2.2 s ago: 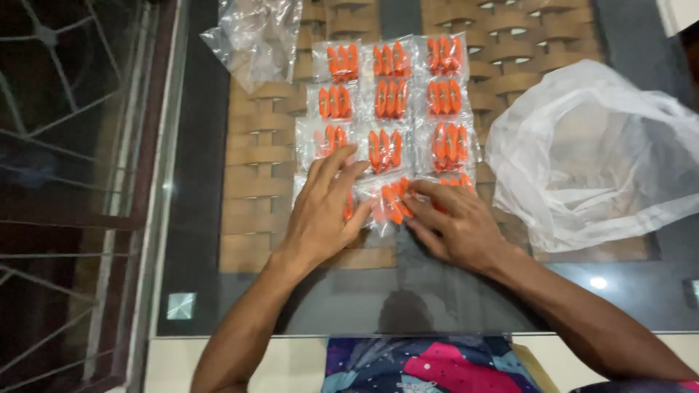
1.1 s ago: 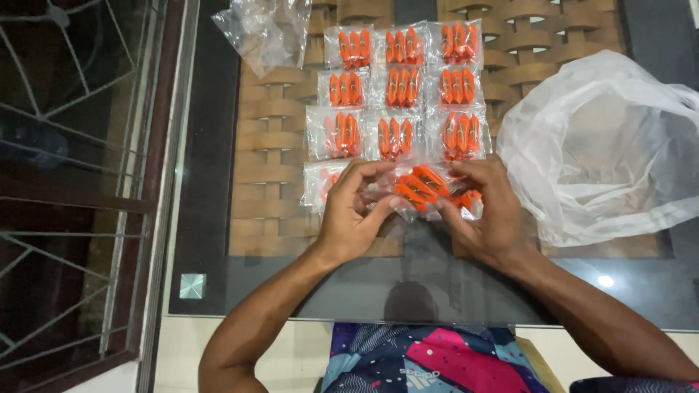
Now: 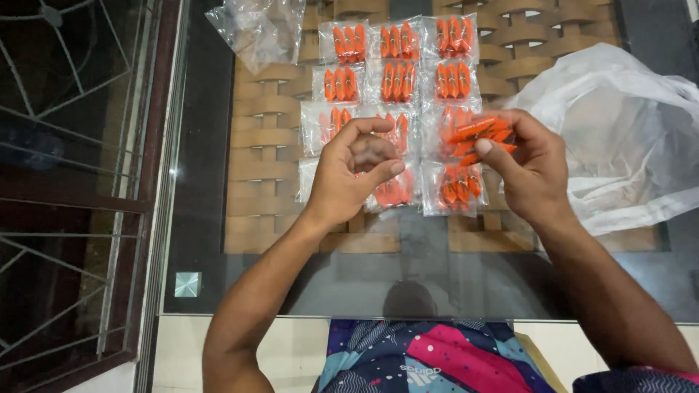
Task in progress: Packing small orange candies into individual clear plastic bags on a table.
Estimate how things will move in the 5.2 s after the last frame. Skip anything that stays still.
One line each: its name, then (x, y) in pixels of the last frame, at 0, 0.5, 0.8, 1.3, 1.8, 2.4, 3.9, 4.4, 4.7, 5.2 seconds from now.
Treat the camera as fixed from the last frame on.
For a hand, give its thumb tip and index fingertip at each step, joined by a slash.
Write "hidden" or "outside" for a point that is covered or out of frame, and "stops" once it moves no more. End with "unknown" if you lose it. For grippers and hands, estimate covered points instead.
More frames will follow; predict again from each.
small clear plastic bag: (442, 140) (451, 138) (460, 130) (458, 144) (456, 139) (467, 120) (448, 131) (448, 130) (446, 103) (430, 113)
orange clothespin-like piece: (473, 129) (478, 116) (474, 115) (439, 159) (414, 191) (392, 182) (369, 154) (371, 172) (355, 169) (355, 165)
orange clothespin-like piece: (484, 140) (484, 131) (485, 128) (502, 142) (408, 201) (374, 174) (353, 165) (354, 172) (340, 170) (339, 166)
orange clothespin-like piece: (487, 153) (494, 144) (496, 142) (417, 184) (410, 212) (384, 206) (368, 205) (366, 212) (363, 203) (360, 204)
left hand: (402, 164)/(390, 130) (383, 156)/(396, 155) (389, 160)/(396, 162) (408, 180)/(410, 162) (404, 175)/(424, 175) (394, 169)/(395, 178) (382, 164)/(381, 146) (393, 171)/(396, 173) (380, 166)/(373, 176) (352, 156)/(373, 152)
right hand: (478, 140)/(476, 122) (492, 123)/(493, 98) (493, 129)/(521, 115) (478, 116)/(497, 109) (492, 89)/(498, 94) (523, 88)/(533, 51) (499, 112)/(509, 58) (502, 114)/(502, 59) (512, 59)/(537, 28) (445, 106)/(437, 100)

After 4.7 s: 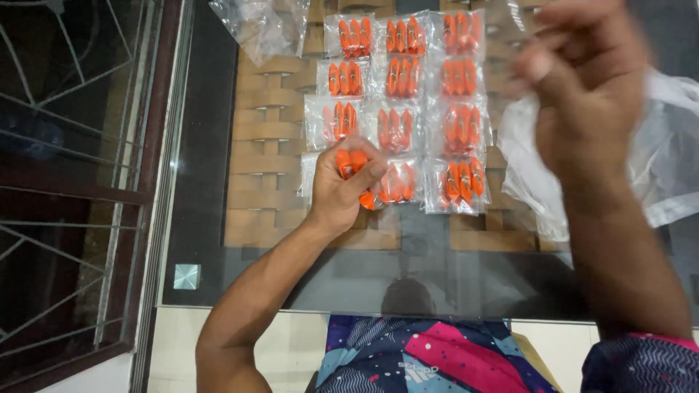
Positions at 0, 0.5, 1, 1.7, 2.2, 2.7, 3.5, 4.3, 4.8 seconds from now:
small clear plastic bag: (453, 98) (437, 107) (409, 116) (401, 131) (400, 127) (393, 107) (406, 132) (416, 163) (418, 152)
orange clothespin-like piece: (359, 163) (360, 159) (373, 157) (393, 175) (393, 188) (472, 102) (491, 172) (510, 169) (517, 168)
orange clothespin-like piece: (344, 164) (343, 159) (355, 162) (375, 177) (366, 173) (322, 154) (328, 163) (322, 170) (323, 175)
orange clothespin-like piece: (367, 198) (364, 198) (365, 203) (384, 214) (376, 214) (352, 188) (355, 194) (340, 202) (340, 201)
left hand: (384, 161)/(377, 171) (357, 149)/(377, 146) (377, 152)/(404, 142) (403, 179)/(402, 182) (379, 170)/(405, 131) (345, 138)/(346, 98) (363, 151)/(358, 108) (374, 171)/(364, 171) (364, 164)/(357, 181)
right hand: (522, 54)/(548, 23) (452, 101)/(444, 95) (420, 153)/(419, 117) (398, 185)/(378, 157) (399, 196)/(399, 181) (447, 126)/(465, 108) (450, 161)/(445, 152) (473, 152)/(475, 147) (491, 144)/(479, 155)

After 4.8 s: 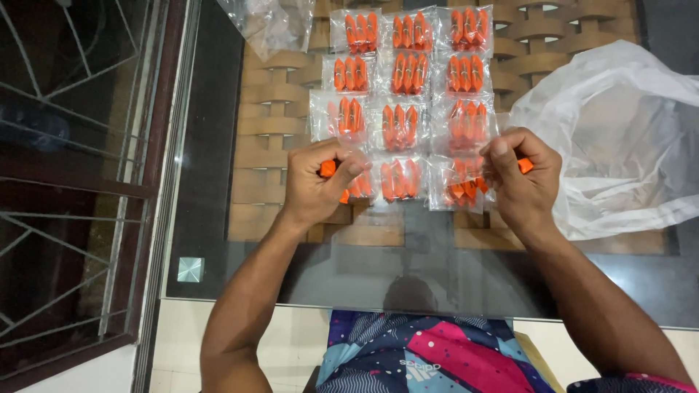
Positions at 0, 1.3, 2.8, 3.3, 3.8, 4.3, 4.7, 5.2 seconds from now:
small clear plastic bag: (424, 147) (417, 139) (420, 138) (419, 143) (419, 144) (423, 163) (432, 169) (431, 143)
orange clothespin-like piece: (524, 165) (505, 154) (487, 145) (474, 148) (466, 149) (453, 165) (447, 162) (480, 146)
orange clothespin-like piece: (328, 168) (323, 155) (329, 154) (326, 158) (328, 160) (345, 161) (364, 173) (344, 159)
orange clothespin-like piece: (344, 195) (341, 186) (345, 190) (345, 191) (346, 191) (357, 198) (362, 215) (348, 197)
left hand: (369, 158)/(362, 175) (359, 143)/(354, 146) (363, 150)/(360, 147) (351, 157)/(367, 150) (350, 152)/(364, 152) (362, 157)/(379, 160) (387, 175)/(390, 152) (368, 157)/(370, 153)
right hand: (498, 140)/(486, 151) (462, 164)/(480, 138) (480, 152)/(482, 130) (466, 157)/(472, 130) (474, 159)/(481, 141) (463, 176)/(465, 153) (457, 173)/(463, 152) (496, 150)/(506, 127)

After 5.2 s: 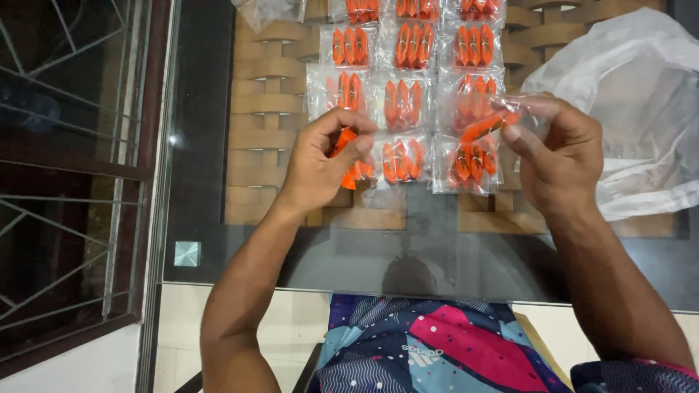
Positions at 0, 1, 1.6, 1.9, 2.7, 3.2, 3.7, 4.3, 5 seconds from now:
small clear plastic bag: (437, 122) (429, 107) (425, 108) (424, 109) (422, 105) (412, 117) (416, 137) (414, 145) (423, 146)
orange clothespin-like piece: (489, 126) (527, 110) (514, 104) (521, 108) (507, 112) (461, 129) (443, 150) (420, 156) (406, 157)
orange clothespin-like piece: (344, 140) (328, 119) (317, 115) (317, 117) (328, 123) (340, 132) (370, 156) (375, 155) (380, 164)
orange clothespin-like piece: (348, 180) (334, 172) (332, 165) (332, 166) (341, 171) (345, 179) (372, 199) (374, 198) (384, 204)
left hand: (370, 137)/(372, 133) (342, 116)/(350, 108) (334, 108)/(341, 108) (334, 109)/(340, 110) (345, 115)/(357, 116) (361, 129)/(360, 119) (395, 153)/(394, 126) (403, 157)/(404, 130) (414, 168)/(409, 138)
right hand: (507, 130)/(518, 105) (544, 108)/(545, 80) (510, 114)/(519, 79) (509, 109)/(510, 88) (502, 118)/(511, 92) (481, 135)/(489, 120) (473, 145)/(467, 132) (441, 168)/(440, 146) (433, 171)/(423, 158)

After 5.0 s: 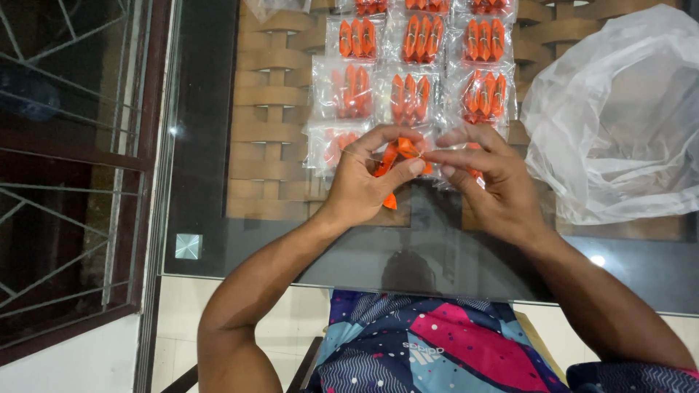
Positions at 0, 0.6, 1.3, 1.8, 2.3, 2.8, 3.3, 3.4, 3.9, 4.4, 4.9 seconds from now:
small clear plastic bag: (431, 142) (437, 139) (459, 139) (447, 136) (458, 148) (458, 151) (464, 156) (464, 156) (448, 165) (456, 159) (457, 156)
orange clothespin-like piece: (414, 153) (420, 150) (420, 143) (428, 139) (406, 148) (408, 153) (410, 157) (408, 156) (398, 169) (410, 157) (400, 163)
orange clothespin-like piece: (387, 159) (386, 160) (380, 156) (378, 155) (375, 154) (376, 155) (377, 156) (377, 156) (374, 157) (372, 158) (366, 158)
orange clothespin-like piece: (390, 200) (387, 199) (380, 193) (366, 184) (383, 190) (383, 195) (385, 197) (386, 196) (381, 199) (376, 203) (372, 199)
left hand: (421, 164)/(418, 133) (422, 168)/(420, 135) (410, 153)/(415, 127) (390, 136)/(400, 113) (409, 158)/(408, 132) (412, 156)/(416, 136) (416, 166)/(409, 134) (419, 165)/(414, 137) (427, 182)/(418, 150) (406, 159)/(412, 144) (420, 171)/(404, 149)
right hand: (441, 168)/(432, 154) (444, 166)/(445, 154) (442, 168)/(444, 148) (459, 160)/(456, 137) (437, 191)/(439, 150) (426, 185)/(434, 154) (429, 184)/(434, 149) (428, 189)/(435, 147) (419, 200)/(417, 155) (437, 172)/(433, 149) (432, 183)/(424, 154)

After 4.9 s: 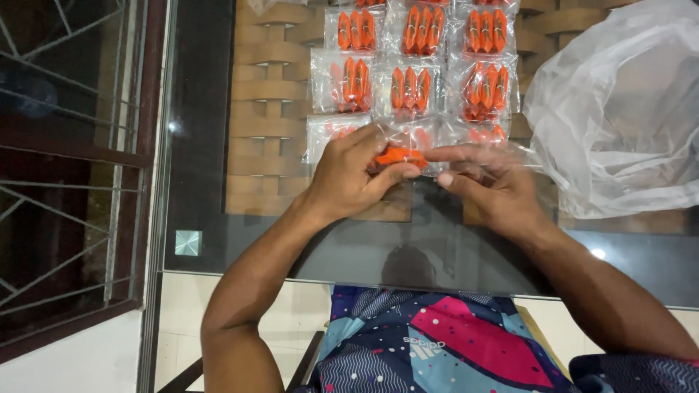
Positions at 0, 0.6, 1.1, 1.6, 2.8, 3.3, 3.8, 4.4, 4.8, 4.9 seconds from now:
small clear plastic bag: (459, 151) (471, 146) (470, 146) (457, 104) (430, 113) (464, 130) (461, 174) (455, 187) (448, 195) (448, 198)
orange clothespin-like piece: (401, 158) (409, 144) (407, 146) (386, 125) (525, 104) (534, 106) (504, 165) (518, 150) (493, 166) (491, 167)
orange clothespin-like piece: (366, 153) (359, 152) (365, 150) (366, 120) (361, 106) (370, 121) (395, 146) (427, 171) stops
orange clothespin-like piece: (373, 195) (367, 190) (365, 198) (361, 180) (352, 165) (358, 169) (360, 173) (387, 208) stops
left hand: (421, 166)/(405, 144) (389, 137)/(407, 127) (408, 154)/(409, 130) (365, 117)/(380, 112) (352, 104)/(358, 89) (366, 116)/(346, 72) (389, 144)/(377, 99) (429, 178)/(432, 146) (426, 172)/(432, 146) (427, 171)/(430, 143)
right hand: (433, 178)/(425, 149) (468, 151)/(461, 139) (463, 151)/(454, 138) (484, 154)/(525, 116) (524, 112)/(530, 100) (539, 107)/(532, 91) (496, 132)/(485, 142) (477, 139)/(475, 139) (448, 171)/(443, 152) (444, 174)/(439, 151)

